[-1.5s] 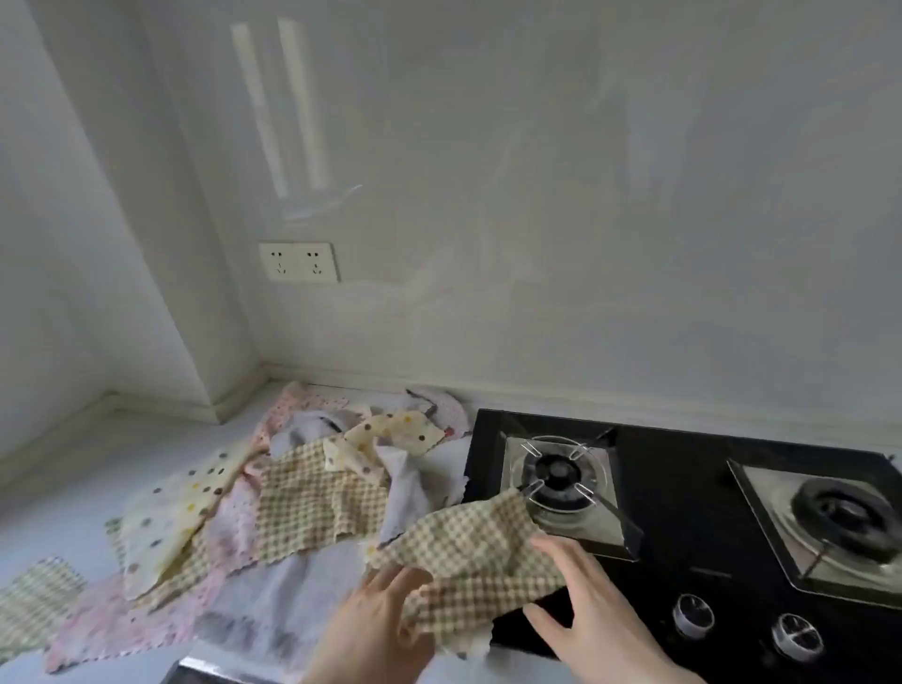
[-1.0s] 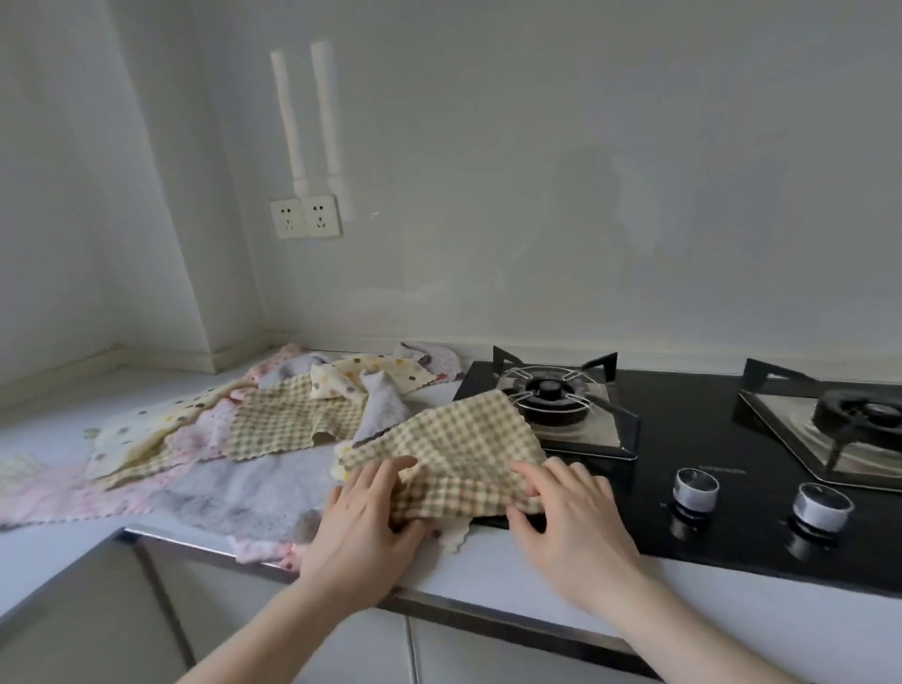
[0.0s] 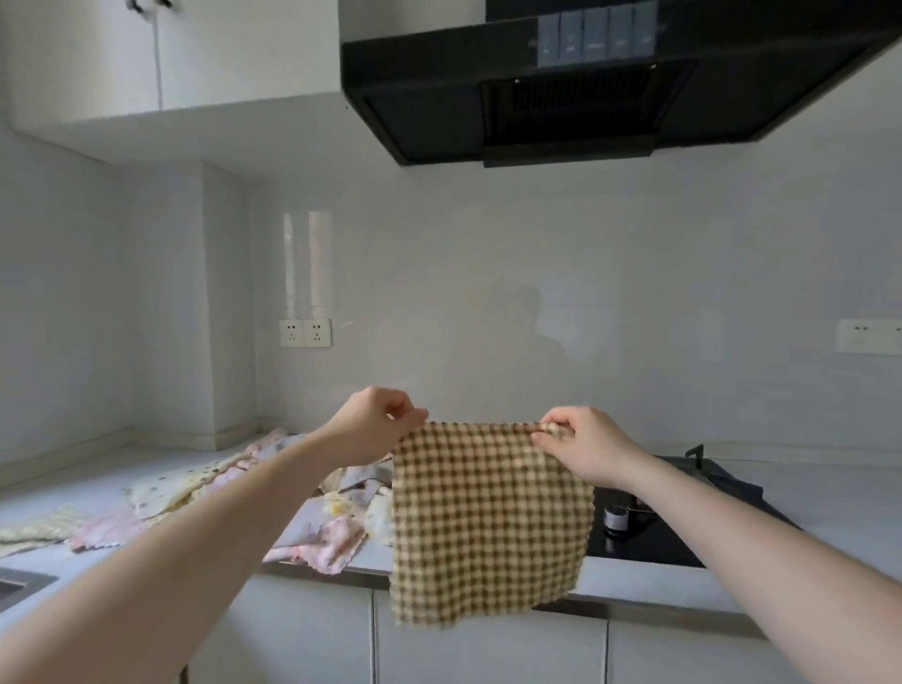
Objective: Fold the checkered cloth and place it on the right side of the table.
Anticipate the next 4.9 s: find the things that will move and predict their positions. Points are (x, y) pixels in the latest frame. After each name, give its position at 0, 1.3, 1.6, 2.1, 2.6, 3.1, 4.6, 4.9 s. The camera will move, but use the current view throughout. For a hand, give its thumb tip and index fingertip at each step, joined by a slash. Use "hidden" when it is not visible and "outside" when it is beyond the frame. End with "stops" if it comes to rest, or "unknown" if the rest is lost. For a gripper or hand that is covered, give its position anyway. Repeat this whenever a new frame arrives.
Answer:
green and beige checkered cloth: (488, 519) (489, 557) (486, 541) (479, 546) (475, 548) (478, 539) (447, 545) (444, 541)
left hand: (422, 408)/(402, 430) (434, 545)/(442, 540) (420, 504)/(424, 511) (436, 513)/(433, 512) (431, 516)/(423, 520) (431, 512)/(418, 522) (422, 523)/(428, 515) (415, 519)/(424, 504)
right hand: (532, 435)/(540, 445) (565, 537)/(560, 534) (538, 510)/(540, 504) (529, 517)/(542, 511) (525, 520)/(540, 528) (529, 508)/(532, 504) (466, 517)/(475, 507) (451, 513)/(454, 510)

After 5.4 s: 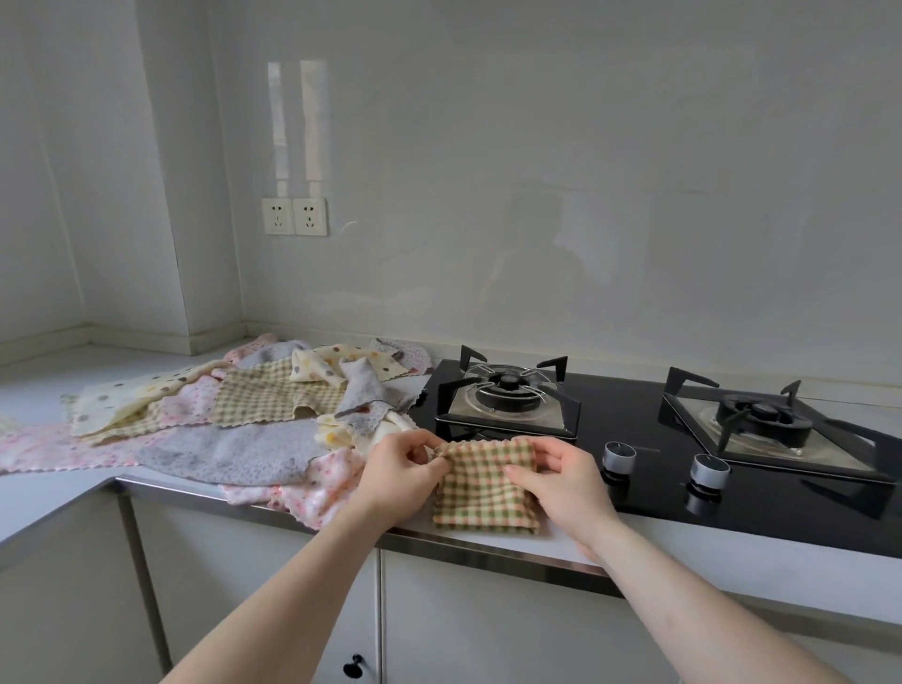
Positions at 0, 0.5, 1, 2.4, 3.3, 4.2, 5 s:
green and beige checkered cloth: (485, 485) (490, 472) (485, 476) (516, 331) (886, 57) outside outside
left hand: (443, 462)/(447, 459) (444, 463)/(458, 453) (455, 440)/(441, 471) (461, 431)/(460, 430) (749, 234)/(736, 242) outside outside
right hand: (504, 471)/(511, 443) (521, 471)/(518, 463) (518, 451)/(524, 493) (527, 447)/(525, 439) (860, 261)/(860, 264) outside outside

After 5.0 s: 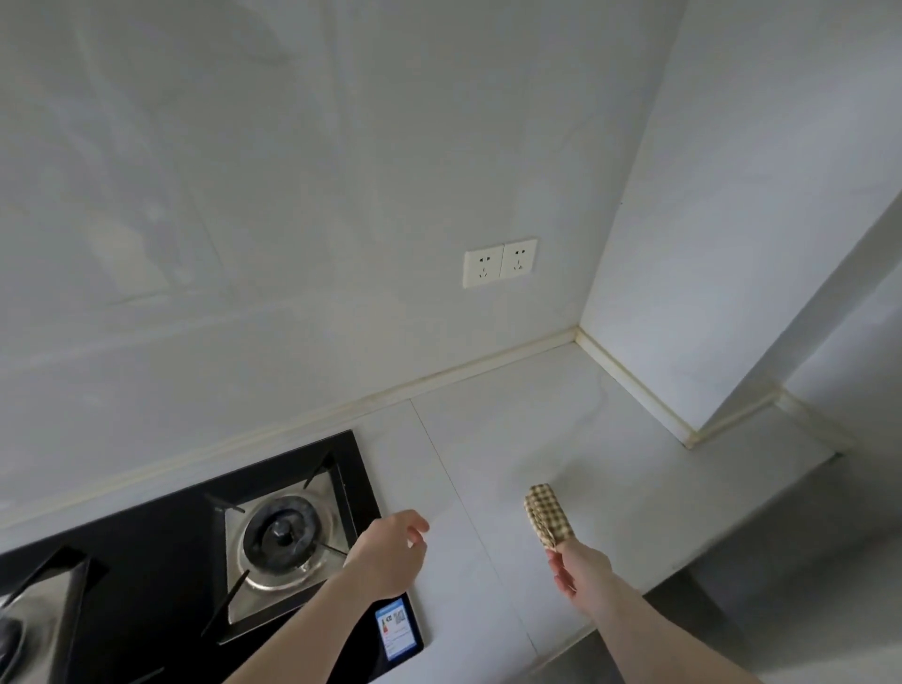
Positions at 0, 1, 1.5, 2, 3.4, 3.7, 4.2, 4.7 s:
green and beige checkered cloth: (548, 516) (591, 406) (584, 378) (580, 353) (591, 362) (591, 362) (591, 362) (579, 359)
left hand: (415, 536)/(428, 528) (464, 411)/(473, 411) (458, 402)/(465, 401) (456, 407)/(462, 405) (408, 524)/(398, 507) (457, 489)/(445, 469) (472, 474)/(436, 434) (475, 477)/(435, 428)
right hand: (558, 565)/(548, 567) (597, 435)/(592, 432) (585, 397)/(583, 398) (574, 371)/(568, 374) (486, 473)/(482, 443) (554, 427)/(563, 409) (594, 381)/(609, 389) (587, 367)/(587, 363)

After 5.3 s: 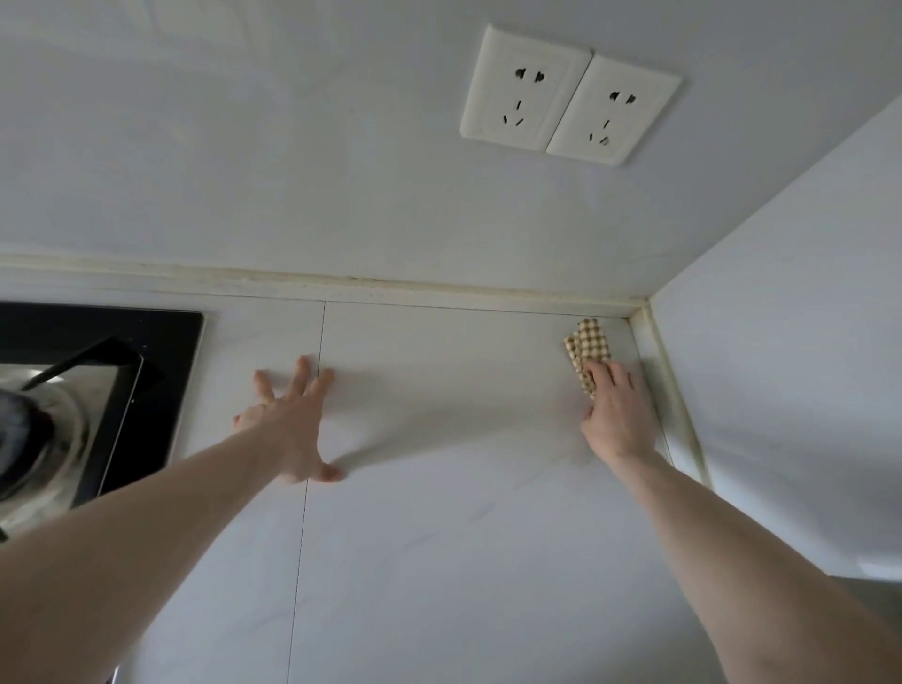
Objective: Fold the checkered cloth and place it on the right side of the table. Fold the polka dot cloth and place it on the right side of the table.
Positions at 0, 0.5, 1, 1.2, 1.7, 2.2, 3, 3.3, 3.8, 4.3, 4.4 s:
green and beige checkered cloth: (591, 353) (626, 332) (626, 328) (627, 347) (627, 347) hidden hidden hidden hidden hidden hidden
left hand: (344, 483)/(329, 368) (344, 481)/(328, 367) (343, 479)/(327, 365) (342, 474)/(321, 370) outside unknown
right hand: (599, 413)/(592, 369) (610, 371)/(618, 336) (604, 379)/(618, 332) (548, 411)/(555, 361) (244, 663)/(276, 574) unknown

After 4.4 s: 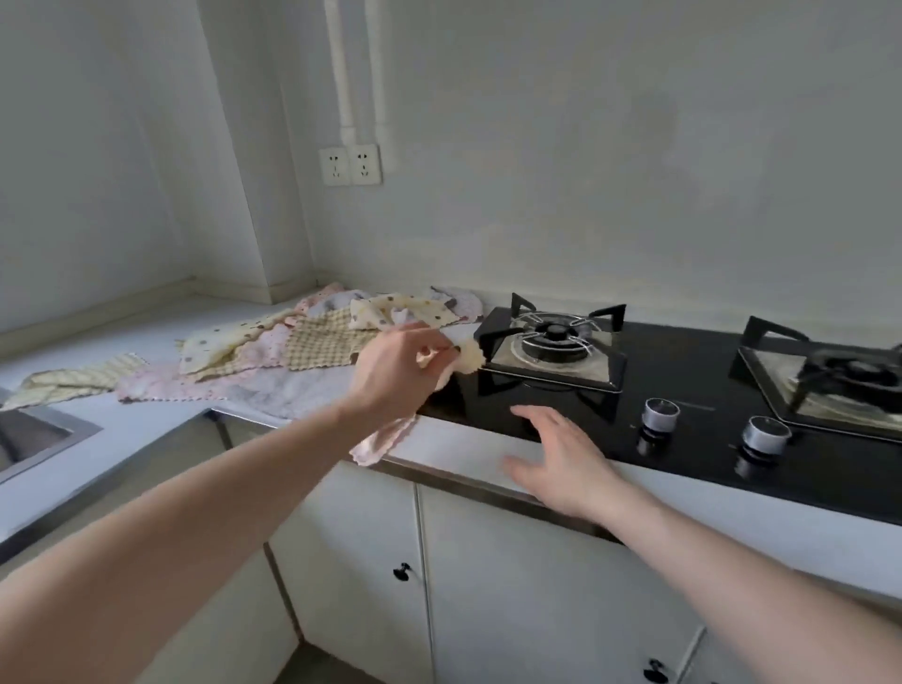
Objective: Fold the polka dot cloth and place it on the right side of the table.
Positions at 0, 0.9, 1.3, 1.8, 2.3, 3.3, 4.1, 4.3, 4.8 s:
cream polka dot cloth: (454, 360) (552, 423) (550, 383) (577, 305) (566, 473) (565, 450) (561, 435) (553, 434) (506, 443)
left hand: (457, 345)/(455, 349) (569, 194)/(580, 184) (523, 235)/(520, 225) (486, 205)/(488, 202) (465, 467)/(466, 474) (490, 410)/(491, 408) (482, 410)/(481, 404) (458, 400)/(476, 392) (445, 394)/(469, 390)
right hand: (504, 455)/(514, 405) (607, 366)/(603, 378) (641, 315)/(653, 333) (687, 229)/(677, 235) (684, 492)/(670, 492) (641, 413)/(636, 410) (623, 369)/(617, 378) (598, 360)/(593, 365) (482, 387)/(488, 375)

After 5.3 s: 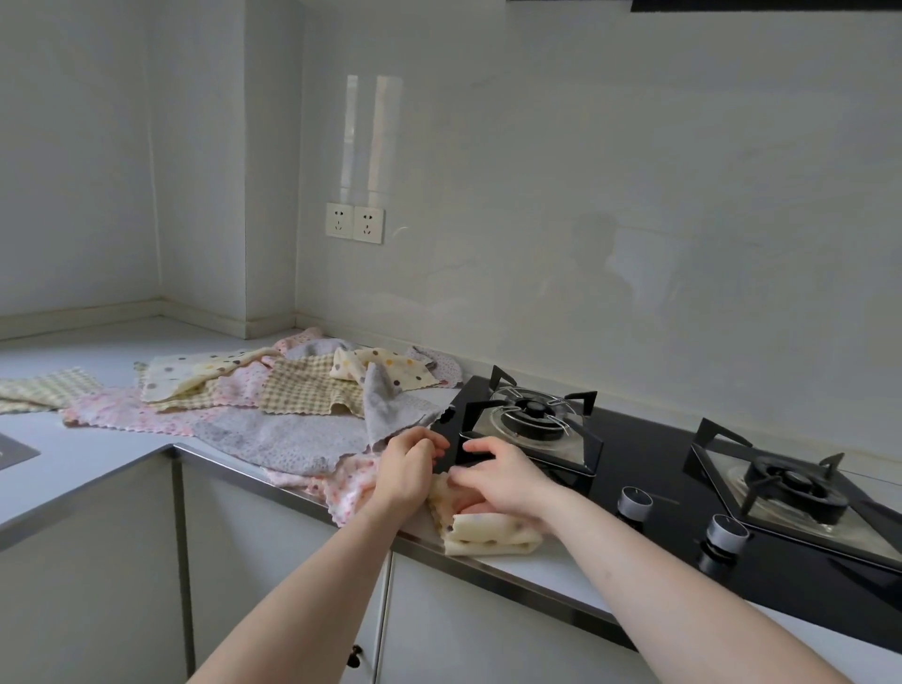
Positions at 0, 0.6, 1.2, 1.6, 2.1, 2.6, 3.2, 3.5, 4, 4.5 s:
cream polka dot cloth: (486, 526) (486, 511) (507, 489) (499, 484) (494, 483) (489, 483) (492, 475) (489, 466) (574, 367) (821, 283)
left hand: (427, 453)/(449, 451) (476, 487)/(477, 473) (484, 483)/(481, 455) (468, 466)/(479, 455) (461, 461)/(479, 465) (471, 472)/(465, 444) (470, 467)/(471, 452) (471, 459)/(474, 452) (543, 349)/(539, 347) (774, 251)/(743, 278)
right hand: (449, 473)/(460, 448) (491, 504)/(510, 466) (524, 480)/(525, 464) (534, 486)/(528, 466) (532, 463)/(514, 475) (512, 481)/(517, 464) (514, 487)/(521, 470) (508, 478)/(515, 466) (599, 380)/(609, 382) (886, 287)/(878, 296)

